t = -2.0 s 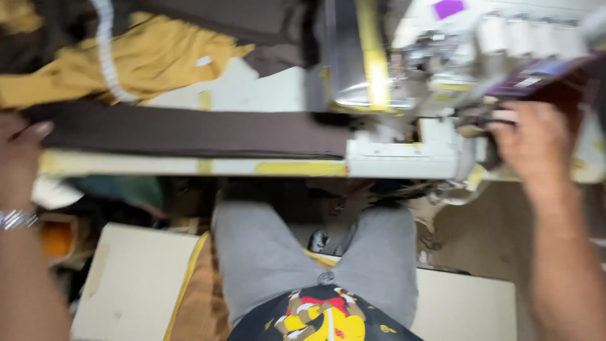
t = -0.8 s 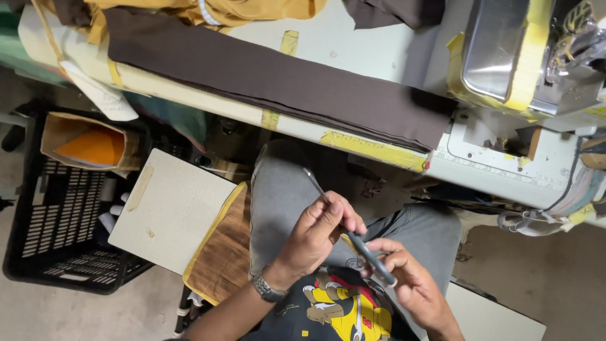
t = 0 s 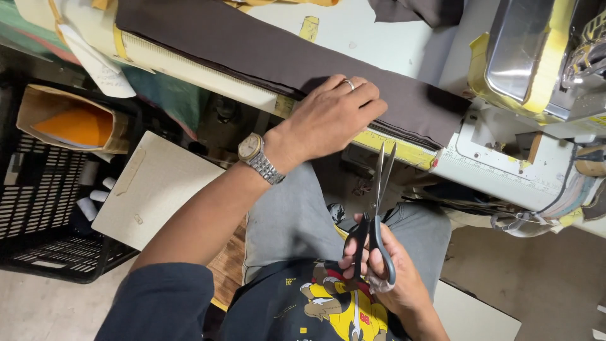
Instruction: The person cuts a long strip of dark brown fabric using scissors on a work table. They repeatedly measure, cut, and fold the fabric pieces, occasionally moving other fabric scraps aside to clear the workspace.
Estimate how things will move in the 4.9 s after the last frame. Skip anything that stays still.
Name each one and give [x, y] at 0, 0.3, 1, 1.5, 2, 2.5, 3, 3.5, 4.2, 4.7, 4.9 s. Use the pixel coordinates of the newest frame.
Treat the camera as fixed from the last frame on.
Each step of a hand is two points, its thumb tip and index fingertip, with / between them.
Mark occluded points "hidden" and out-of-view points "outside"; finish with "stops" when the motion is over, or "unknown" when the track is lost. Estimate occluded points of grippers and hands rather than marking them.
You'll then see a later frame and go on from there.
black-handled scissors: [375, 216] [375, 201] [383, 196] [386, 193] [375, 183] [376, 191] [383, 173] [388, 151] stops
left hand: [359, 107]/[370, 114] [366, 114]/[372, 114] [370, 118]/[376, 112] [372, 122]/[381, 113] [374, 110]/[378, 120] [384, 119]/[387, 113] [378, 118]/[385, 114] [379, 112]/[390, 116] [384, 119]/[394, 120] [386, 122]/[396, 123] [385, 123]/[394, 125]
right hand: [373, 254]/[355, 219] [377, 237]/[358, 206] [375, 235]/[365, 202] [377, 232]/[366, 198] [365, 222]/[359, 190] [368, 232]/[357, 199] [375, 208]/[363, 179] [373, 180]/[364, 157] [373, 177]/[365, 162] [382, 182]/[363, 166] [381, 178]/[364, 164]

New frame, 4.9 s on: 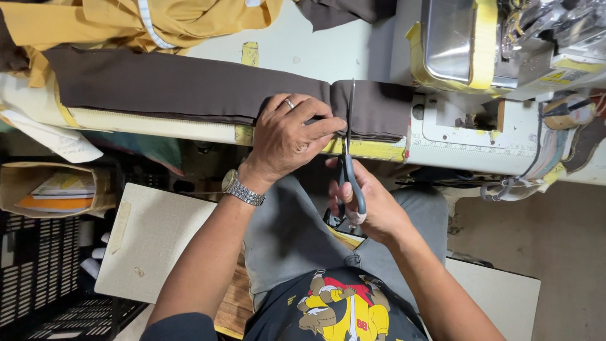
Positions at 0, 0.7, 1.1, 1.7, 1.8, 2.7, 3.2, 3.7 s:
black-handled scissors: [347, 153] [347, 161] [343, 162] [342, 150] [343, 148] [334, 140] [339, 168] [366, 198]
folded dark brown fabric strip: [223, 92] [212, 97] [208, 98] [196, 94] [202, 97] [200, 95] [193, 90] [206, 89]
left hand: [332, 126]/[340, 126] [341, 107]/[334, 102] [333, 116]/[329, 115] [336, 101]/[310, 114] [337, 100]/[311, 113] [328, 111]/[315, 120] [311, 82]/[309, 95] [308, 80]/[296, 97]
right hand: [341, 180]/[327, 168] [338, 190]/[327, 171] [335, 193]/[326, 175] [333, 172]/[328, 161] [337, 169]/[332, 162] [327, 173]/[330, 169] [338, 209]/[324, 182] [375, 234]/[344, 209]

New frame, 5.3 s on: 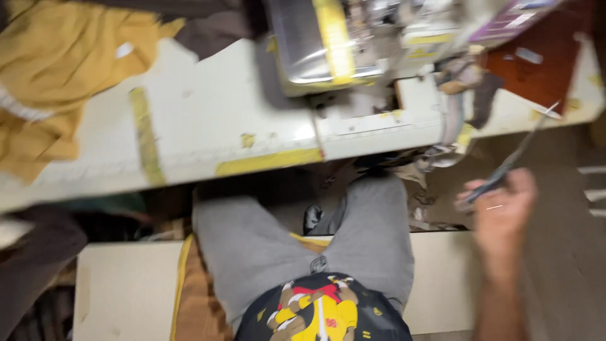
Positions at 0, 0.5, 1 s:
folded dark brown fabric strip: [38, 260] outside outside

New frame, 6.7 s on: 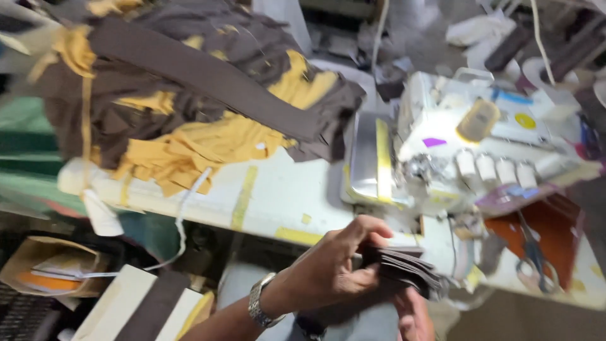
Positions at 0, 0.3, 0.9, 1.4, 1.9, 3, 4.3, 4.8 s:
black-handled scissors: [532, 254] [532, 254] [532, 254] [532, 254] [532, 254] [532, 254] [532, 254] [573, 269]
folded dark brown fabric strip: [393, 270] [380, 291] [369, 283] [342, 234] [319, 192] [257, 200] [238, 217] [252, 223]
left hand: [380, 272]/[393, 239] [357, 300]/[369, 273] [343, 286]/[354, 275] [441, 277]/[439, 276] [258, 160]/[257, 163] [136, 174]/[123, 184] [132, 188]/[123, 200] unknown
right hand: [413, 324]/[394, 285] [389, 301]/[375, 270] [379, 287]/[374, 276] [368, 287]/[372, 290] [385, 287]/[381, 268] [340, 241]/[338, 228] [359, 278]/[361, 260] [578, 288]/[586, 279]

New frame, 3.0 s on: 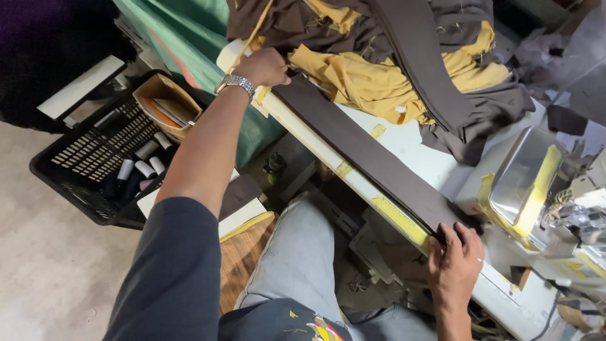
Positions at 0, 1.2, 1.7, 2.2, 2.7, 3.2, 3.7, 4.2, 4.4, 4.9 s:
black-handled scissors: outside outside outside outside [421, 338] [414, 315] [406, 313] [407, 313] [408, 315] [408, 298]
folded dark brown fabric strip: [369, 159] [345, 164] [352, 177] [355, 167] [351, 171] [356, 170] [359, 166] [354, 163] stops
left hand: [291, 80]/[277, 83] [274, 91]/[261, 97] unknown
right hand: [436, 240]/[444, 227] [446, 283]/[460, 268] outside unknown

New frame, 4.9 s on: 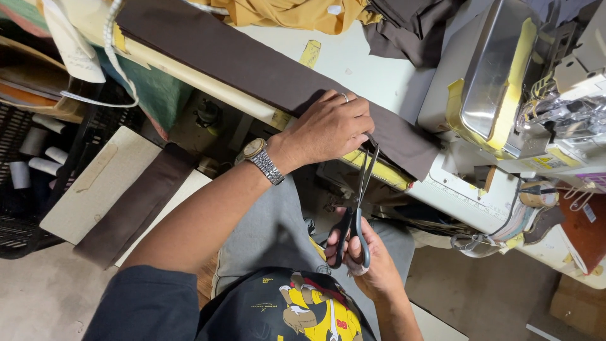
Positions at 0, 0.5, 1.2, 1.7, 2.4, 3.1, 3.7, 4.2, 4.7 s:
black-handled scissors: [358, 208] [360, 173] [362, 160] [363, 154] [378, 139] [380, 139] [386, 136] [399, 167] [361, 236]
folded dark brown fabric strip: [275, 78] [276, 75] [279, 77] [278, 76] [274, 76] [269, 73] [268, 74] [261, 74] [245, 69]
right hand: [353, 241]/[337, 212] [352, 199]/[345, 177] [351, 187]/[347, 172] [362, 177]/[347, 168] [391, 151]/[354, 162] [392, 149]/[359, 160] [399, 146]/[358, 152] [380, 190]/[363, 170] [350, 263]/[336, 232]

